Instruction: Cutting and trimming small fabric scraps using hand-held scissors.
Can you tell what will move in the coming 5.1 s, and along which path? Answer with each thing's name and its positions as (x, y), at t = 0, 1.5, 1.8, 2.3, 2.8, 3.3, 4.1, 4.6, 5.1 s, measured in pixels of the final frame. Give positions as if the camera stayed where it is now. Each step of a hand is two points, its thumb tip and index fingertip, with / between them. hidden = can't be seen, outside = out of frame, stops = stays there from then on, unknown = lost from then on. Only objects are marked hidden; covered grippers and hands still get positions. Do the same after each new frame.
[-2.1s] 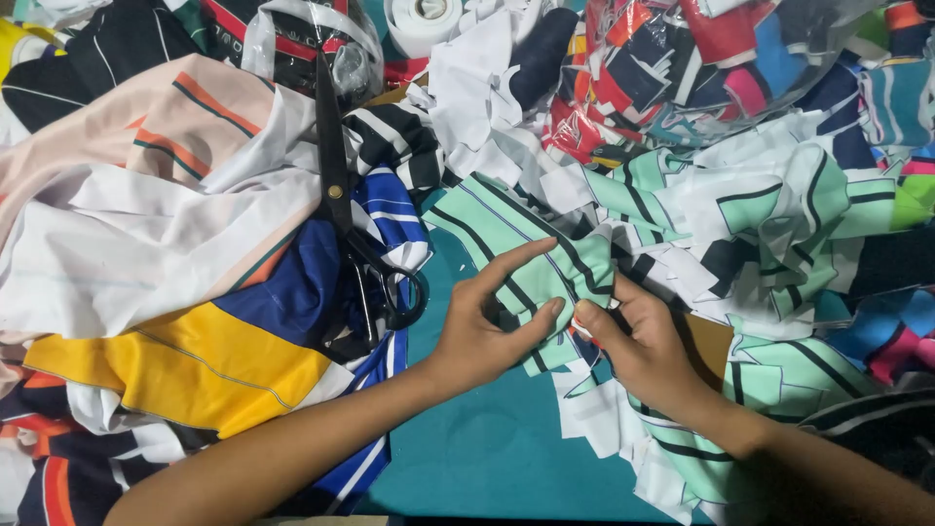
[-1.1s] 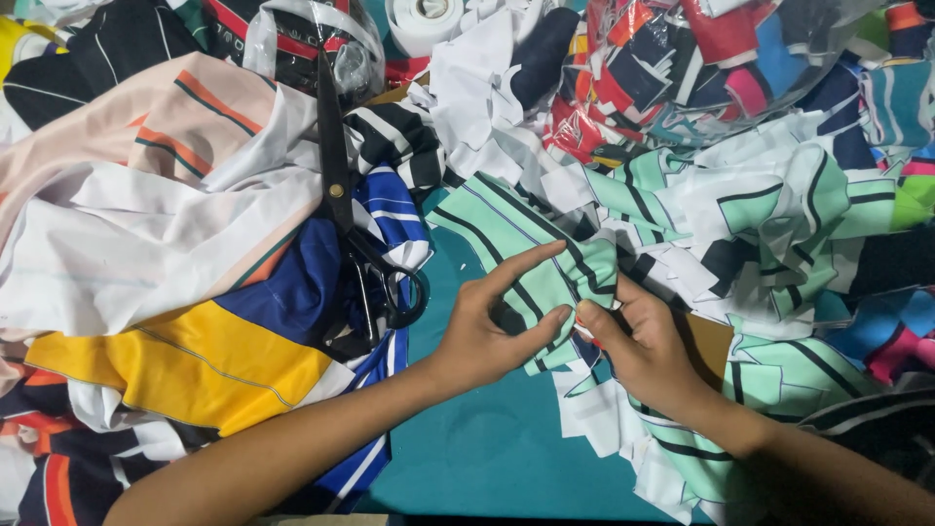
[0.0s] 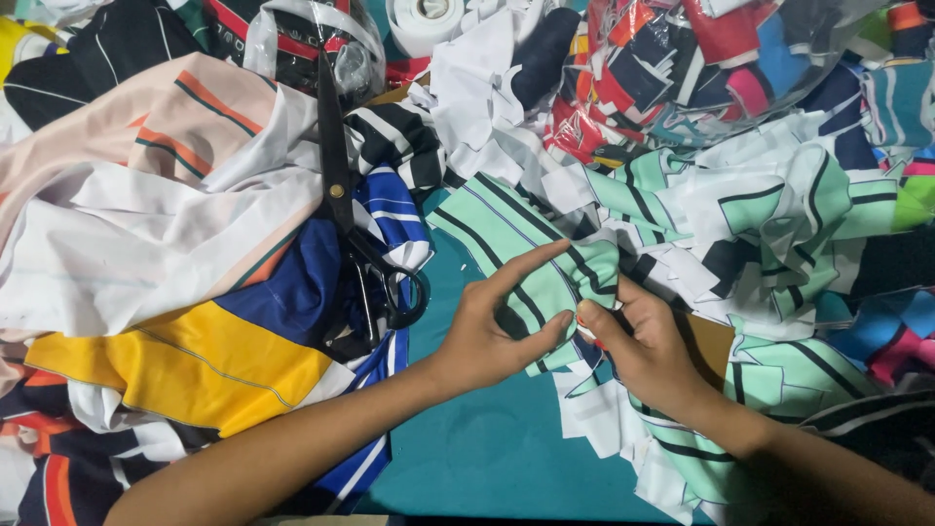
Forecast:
left hand: (567, 313)/(565, 233) (558, 297)/(554, 238) (558, 300)/(554, 241) (560, 303)/(558, 241) (564, 306)/(562, 240) (563, 313)/(562, 243) (569, 323)/(573, 248) (572, 318)/(578, 238) (541, 280)/(538, 228)
right hand: (581, 297)/(567, 300) (580, 302)/(564, 295) (579, 301)/(564, 299) (583, 300)/(560, 291) (581, 302)/(561, 292) (581, 303)/(562, 292) (589, 303)/(564, 281) stops

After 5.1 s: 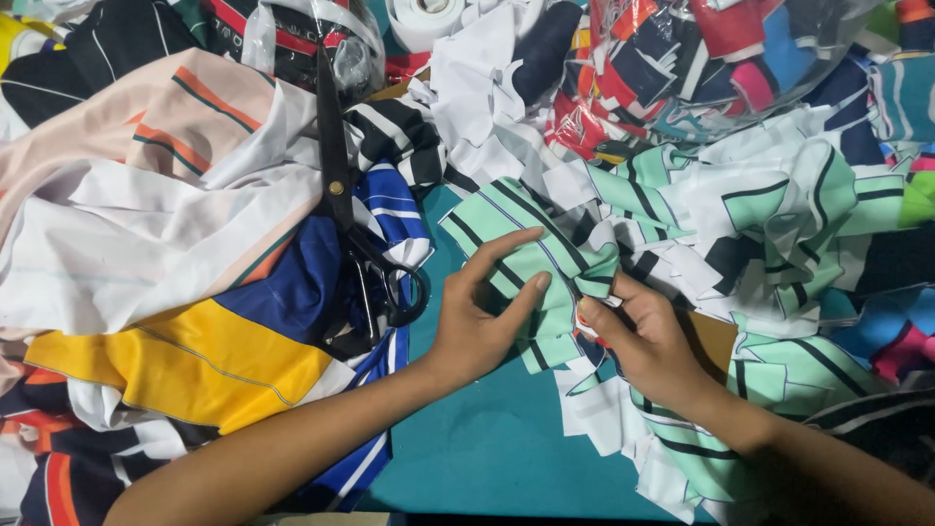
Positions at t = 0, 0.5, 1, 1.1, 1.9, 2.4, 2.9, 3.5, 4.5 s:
left hand: (541, 278)/(538, 225) (551, 295)/(545, 228) (557, 300)/(548, 231) (557, 301)/(547, 232) (557, 303)/(551, 235) (560, 309)/(557, 238) (558, 311)/(557, 235) (558, 314)/(563, 234) (555, 317)/(565, 237)
right hand: (584, 300)/(559, 279) (585, 301)/(560, 276) (580, 306)/(559, 276) (579, 306)/(560, 276) (582, 304)/(560, 287) (582, 304)/(561, 283) (582, 301)/(561, 286) (577, 301)/(560, 289) (584, 308)/(558, 302)

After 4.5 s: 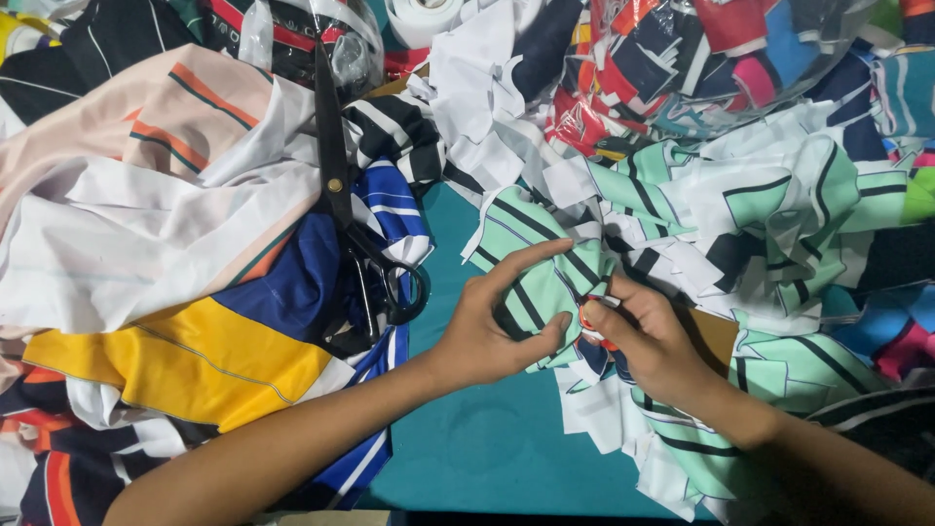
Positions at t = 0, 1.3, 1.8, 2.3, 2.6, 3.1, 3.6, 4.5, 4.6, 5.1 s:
mint green fabric piece with black stripes: (542, 270) (541, 269) (543, 269) (543, 269) (542, 270) (543, 270) (543, 263) (572, 252) (582, 262) (579, 272)
small thread snips with orange and white handle: (590, 311) (583, 310) (586, 310) (586, 309) (586, 309) (585, 309) (581, 300) (648, 261) (654, 257) (640, 245)
left hand: (557, 315)/(567, 234) (553, 292)/(550, 229) (563, 305)/(561, 229) (566, 305)/(563, 225) (567, 306)/(564, 226) (565, 310)/(565, 226) (532, 268)/(533, 218) (600, 324)/(612, 230) (588, 306)/(590, 216) (519, 242)/(514, 199)
right hand: (585, 305)/(559, 299) (576, 299)/(556, 298) (578, 303)/(557, 293) (580, 303)/(558, 289) (581, 303)/(561, 287) (580, 301)/(561, 281) (574, 293)/(559, 300) (606, 264)/(612, 265) (608, 262)/(614, 263) (614, 274)/(598, 252)

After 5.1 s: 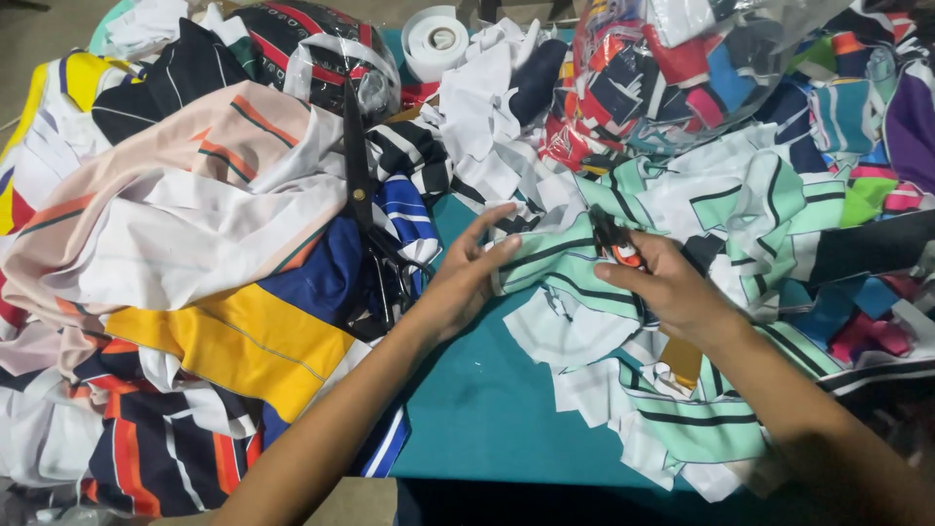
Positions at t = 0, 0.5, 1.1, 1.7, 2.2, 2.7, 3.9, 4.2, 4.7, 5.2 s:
mint green fabric piece with black stripes: (567, 269) (555, 278) (561, 271) (552, 283) (549, 285) stops
small thread snips with orange and white handle: (618, 245) (601, 257) (598, 266) (593, 282) (593, 283) stops
left hand: (514, 241)/(511, 208) (528, 252)/(541, 231) (525, 263)/(547, 288) (537, 268)/(549, 250) (528, 273)/(551, 260) (532, 273)/(549, 251) (534, 298)/(559, 275) stops
right hand: (597, 270)/(584, 252) (584, 284)/(571, 267) (571, 283)/(576, 277) (578, 304)/(577, 272) (578, 304)/(576, 278) (578, 309)/(569, 282) (575, 295)/(571, 291) (574, 293)/(574, 294) (570, 296)/(574, 302) (567, 289)/(570, 299)

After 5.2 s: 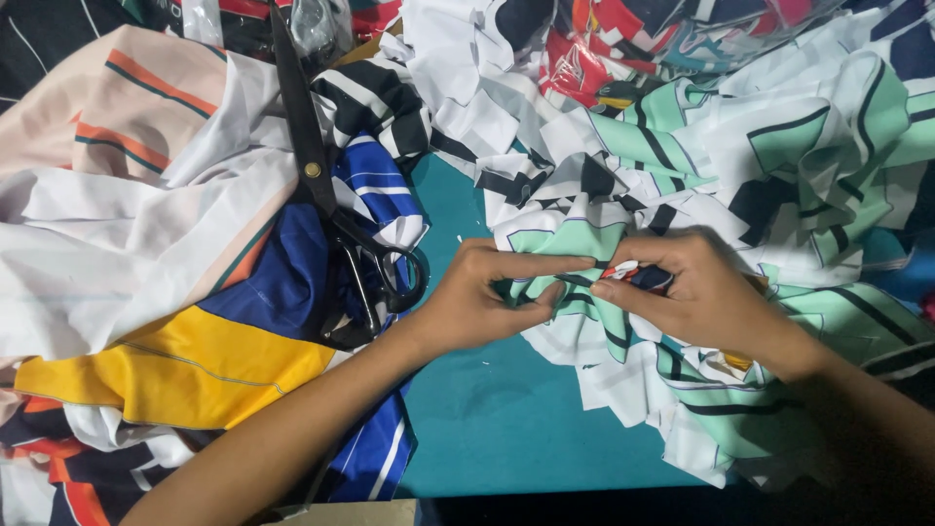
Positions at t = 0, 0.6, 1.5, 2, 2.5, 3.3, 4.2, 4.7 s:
mint green fabric piece with black stripes: (571, 279) (572, 279) (573, 279) (572, 280) (569, 269) (571, 261) stops
small thread snips with orange and white handle: (619, 272) (619, 273) (618, 272) (618, 271) (614, 263) (628, 243) (626, 237) (616, 251)
left hand: (556, 288)/(589, 262) (557, 293)/(592, 269) (558, 291)/(592, 268) (557, 292)/(593, 268) (546, 273)/(571, 227) (524, 249)/(537, 223) (536, 246)/(566, 247) (557, 247)/(562, 218)
right hand: (592, 275)/(596, 287) (584, 277)/(588, 287) (584, 278)/(581, 288) (579, 274)/(567, 281) (603, 273)/(595, 271) (622, 257)/(607, 246) (624, 253)/(611, 236) (610, 269)/(600, 253)

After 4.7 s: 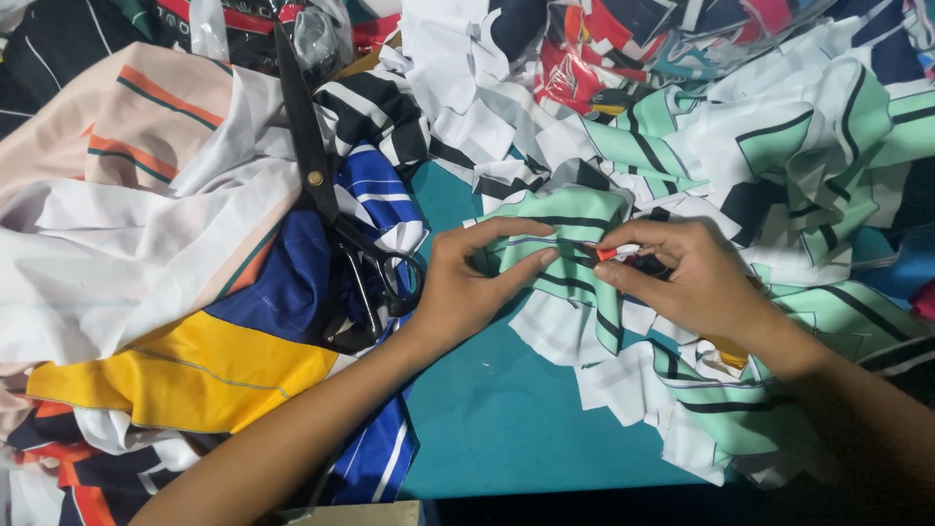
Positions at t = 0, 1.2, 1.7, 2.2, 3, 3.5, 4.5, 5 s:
left hand: (551, 249)/(556, 221) (543, 248)/(551, 215) (553, 264)/(564, 225) (553, 272)/(569, 232) (560, 276)/(576, 231) (554, 277)/(569, 231) stops
right hand: (604, 271)/(594, 255) (600, 269)/(590, 257) (594, 265)/(592, 267) (583, 265)/(596, 286) (583, 268)/(583, 282) stops

